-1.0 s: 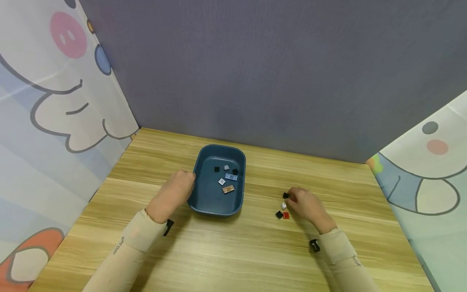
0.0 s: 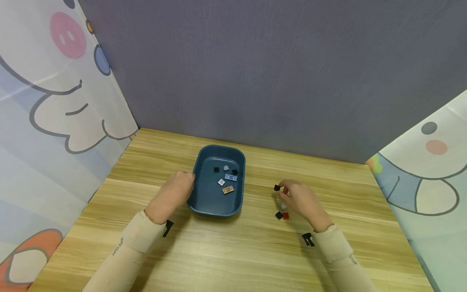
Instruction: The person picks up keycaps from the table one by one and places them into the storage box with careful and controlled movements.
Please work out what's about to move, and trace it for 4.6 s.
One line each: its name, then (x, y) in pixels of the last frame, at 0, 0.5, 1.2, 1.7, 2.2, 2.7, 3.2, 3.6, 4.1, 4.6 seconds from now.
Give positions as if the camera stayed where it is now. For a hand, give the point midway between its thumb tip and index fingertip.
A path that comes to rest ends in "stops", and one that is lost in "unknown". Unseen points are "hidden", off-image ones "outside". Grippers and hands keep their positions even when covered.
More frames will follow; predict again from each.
black keycap: (277, 187) (251, 182) (215, 189) (214, 195) stops
right hand: (280, 194) (252, 187) (214, 194) (213, 193) (218, 195) (243, 198) (276, 206) (287, 213) (290, 221) (290, 221)

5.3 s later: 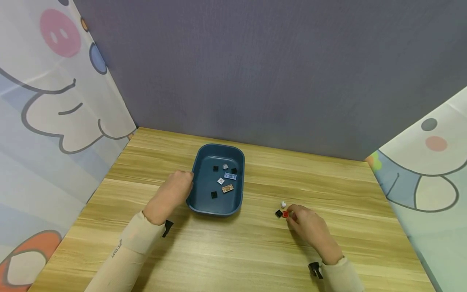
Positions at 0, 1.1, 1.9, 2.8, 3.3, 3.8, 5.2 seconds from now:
red keycap: (285, 214) (247, 187) (228, 199) stops
right hand: (289, 220) (248, 192) (228, 195) (255, 192) (272, 197) (286, 206) (285, 206)

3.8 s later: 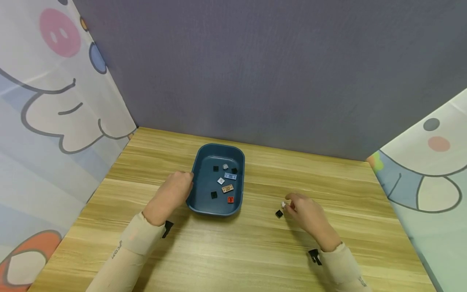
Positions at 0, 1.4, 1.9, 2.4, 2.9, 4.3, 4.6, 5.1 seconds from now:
white keycap: (284, 204) (285, 202) (272, 187) (240, 172) (216, 173) (208, 188) stops
right hand: (287, 206) (286, 206) (271, 191) (238, 175) (212, 176) (261, 190) (276, 201) (283, 214)

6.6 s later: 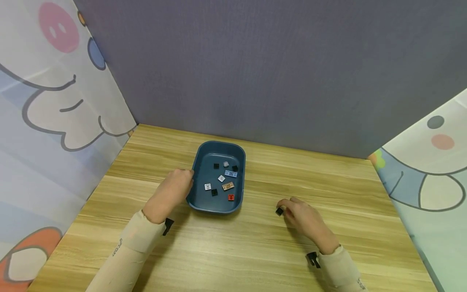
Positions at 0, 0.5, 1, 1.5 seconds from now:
black keycap: (279, 211) (279, 210) (279, 208) (277, 200)
right hand: (283, 213) (282, 214) (282, 212) (281, 203)

